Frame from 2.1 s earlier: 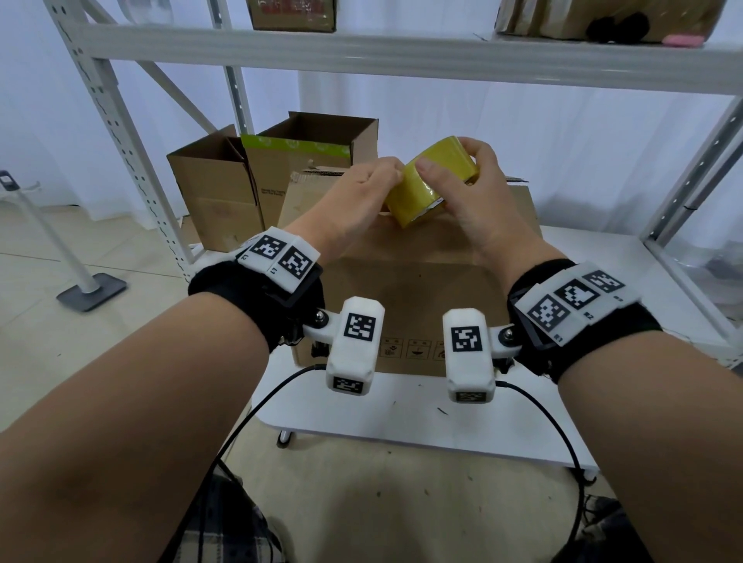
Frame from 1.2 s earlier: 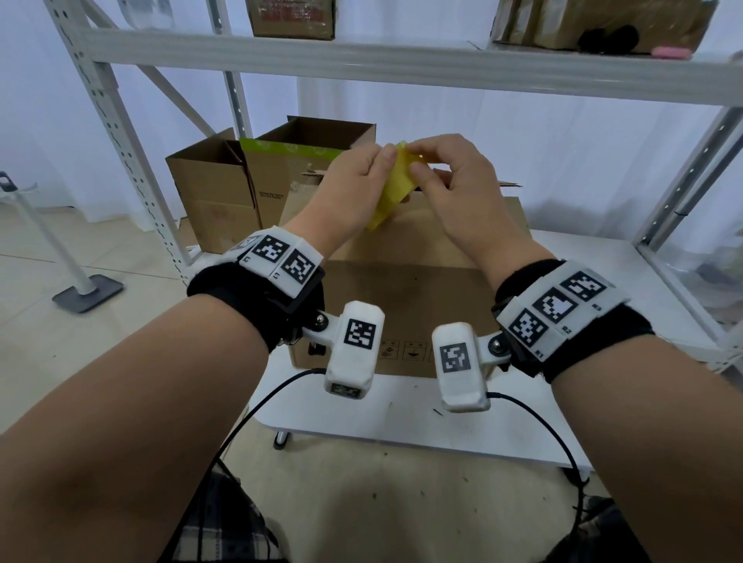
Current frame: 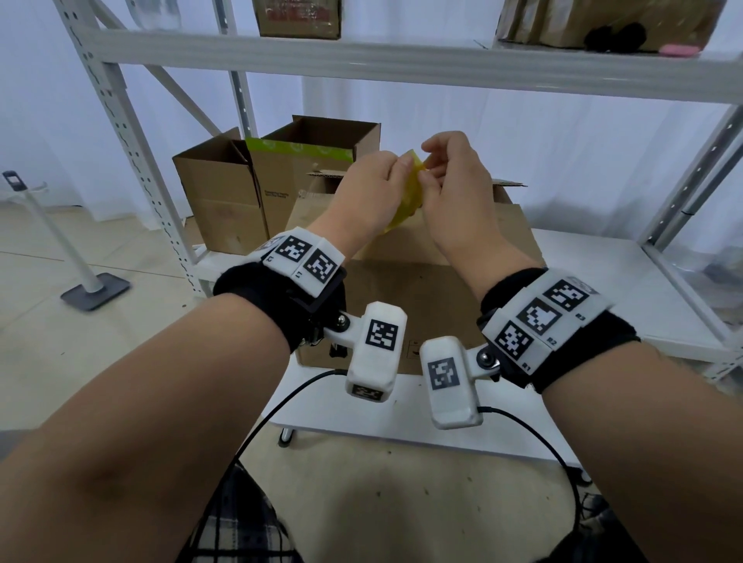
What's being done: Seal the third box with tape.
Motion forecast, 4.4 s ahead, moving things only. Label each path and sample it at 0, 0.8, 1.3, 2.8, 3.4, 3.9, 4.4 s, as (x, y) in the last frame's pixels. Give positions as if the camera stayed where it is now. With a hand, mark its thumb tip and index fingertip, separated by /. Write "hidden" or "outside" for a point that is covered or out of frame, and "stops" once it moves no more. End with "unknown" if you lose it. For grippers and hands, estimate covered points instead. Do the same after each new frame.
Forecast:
yellow tape roll: (410, 189) (425, 187) (414, 184) (422, 202) (429, 199) (437, 186) (439, 182)
left hand: (406, 151)/(403, 184) (425, 164)/(426, 134) (410, 163)/(394, 165) (395, 165)/(400, 163) (388, 169)/(387, 177) (396, 169)/(388, 164) (398, 176)/(403, 183)
right hand: (425, 167)/(425, 143) (393, 217)/(440, 150) (377, 211)/(416, 154) (419, 209)/(408, 166) (417, 172)/(436, 198) (419, 164)/(447, 187) (420, 163)/(444, 185)

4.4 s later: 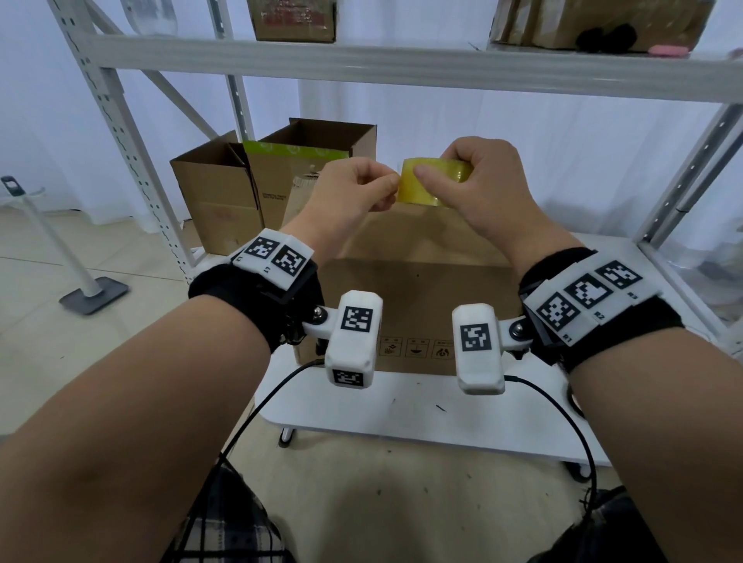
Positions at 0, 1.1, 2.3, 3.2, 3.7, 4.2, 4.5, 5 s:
yellow tape roll: (434, 182) (431, 178) (428, 182) (425, 198) (429, 194) stops
left hand: (394, 176)/(399, 184) (399, 183)/(402, 189) (397, 187)/(401, 182) (391, 201)/(392, 209) (399, 188)/(401, 198) (385, 181)/(387, 192) (385, 184)/(383, 190) (392, 198)/(375, 187)
right hand: (415, 164)/(438, 185) (414, 164)/(439, 181) (408, 177)/(431, 182) (411, 193)/(434, 203) (413, 179)/(436, 193) (409, 174)/(445, 192) (409, 174)/(416, 172) (411, 177)/(416, 174)

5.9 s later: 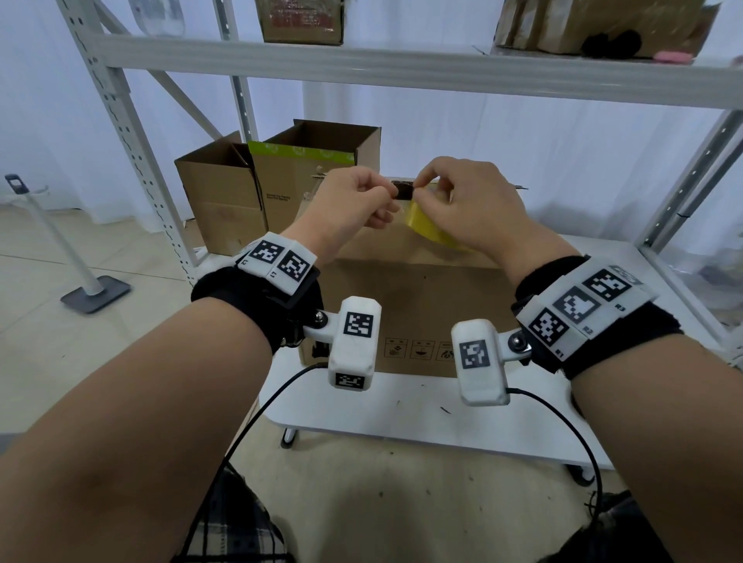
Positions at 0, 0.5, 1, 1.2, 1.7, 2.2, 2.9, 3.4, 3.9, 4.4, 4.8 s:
yellow tape roll: (437, 221) (430, 233) (469, 210) (419, 191) (430, 203) (459, 387) (443, 395) (432, 400) (433, 403) (435, 396) (427, 371)
left hand: (382, 197)/(394, 196) (388, 200)/(387, 201) (313, 161)/(320, 160) (353, 174)/(361, 175) (370, 219)/(379, 218) (388, 394)/(382, 403) (383, 419)/(377, 426) (387, 433)/(388, 436) (394, 433)/(390, 436) (393, 424)/(385, 422) (384, 364)/(377, 372)
right hand: (416, 190)/(414, 189) (395, 210)/(404, 197) (450, 189)/(448, 191) (398, 166)/(396, 167) (407, 197)/(412, 155) (442, 354)/(433, 348) (422, 365)/(416, 362) (413, 368)/(407, 363) (414, 370)/(407, 363) (417, 365)/(410, 359) (415, 358)/(406, 342)

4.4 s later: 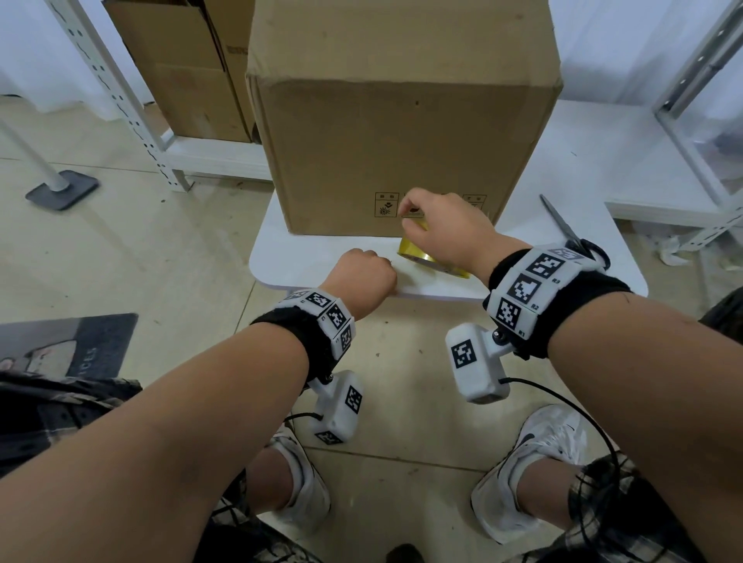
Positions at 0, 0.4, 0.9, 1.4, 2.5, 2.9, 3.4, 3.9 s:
yellow tape roll: (427, 247) (419, 218) (410, 123) outside outside outside outside outside
large brown cardboard box: (403, 111) (403, 111) (403, 111) (403, 111) (403, 111) (403, 111) (418, 121) (436, 126)
left hand: (385, 281)/(378, 282) (374, 220)/(368, 234) (367, 132)/(366, 136) outside outside outside (336, 45)/(306, 43) (328, 49)/(309, 51)
right hand: (408, 215)/(402, 212) (406, 203)/(397, 190) (394, 101)/(378, 85) outside outside outside outside (411, 2)/outside

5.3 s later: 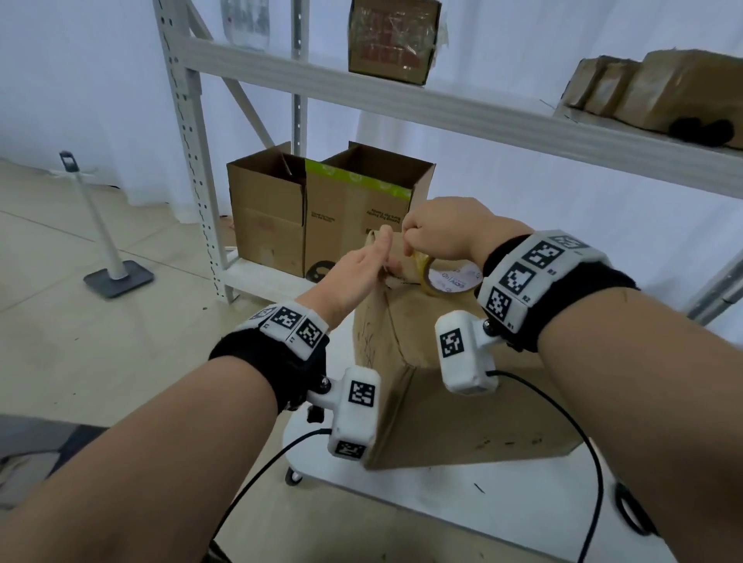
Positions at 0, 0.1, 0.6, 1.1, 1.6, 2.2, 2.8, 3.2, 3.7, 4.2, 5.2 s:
yellow tape roll: (448, 266) (445, 266) (433, 253) (429, 249) (411, 240) (423, 242) (421, 237) (422, 238) (426, 242) (426, 243) (476, 247)
left hand: (388, 228)/(406, 267) (397, 231)/(408, 262) (392, 257)/(377, 270) (382, 262)/(374, 275) (363, 268)/(358, 271) (346, 281)/(358, 282) (334, 293)/(342, 304) (363, 303)/(358, 309) (374, 255)/(375, 263) (411, 264)/(416, 263) (400, 266)/(399, 267)
right hand: (412, 230)/(407, 253) (408, 228)/(407, 254) (402, 227)/(426, 209) (401, 228)/(473, 212) (375, 249)/(439, 209) (395, 238)/(448, 204) (389, 261)/(442, 202) (390, 259)/(445, 202) (404, 232)/(453, 207) (411, 222)/(464, 209) (447, 256)/(501, 214)

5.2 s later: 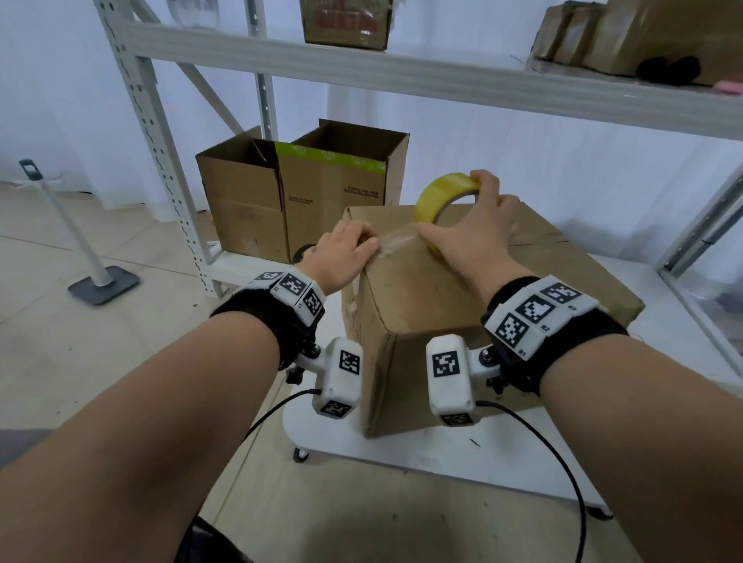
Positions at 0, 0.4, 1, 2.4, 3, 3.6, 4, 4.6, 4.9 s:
yellow tape roll: (449, 211) (448, 213) (447, 206) (412, 229) (408, 226) (450, 204) (456, 207) stops
large brown cardboard box: (461, 313) (461, 313) (467, 309) (439, 316) (430, 317) stops
left hand: (377, 239)/(377, 240) (378, 236)/(378, 230) (390, 240)/(375, 217) (399, 278)/(356, 230) (391, 277)/(359, 231) (399, 279)/(361, 233) (403, 274)/(360, 234) (401, 249)/(386, 227) (415, 256)/(386, 231)
right hand: (421, 223)/(470, 175) (421, 204)/(470, 176) (416, 209)/(501, 189) (480, 223)/(495, 236) (375, 253)/(443, 182) (421, 238)/(478, 170) (425, 237)/(487, 175) (433, 226)/(483, 176) (433, 223)/(486, 179)

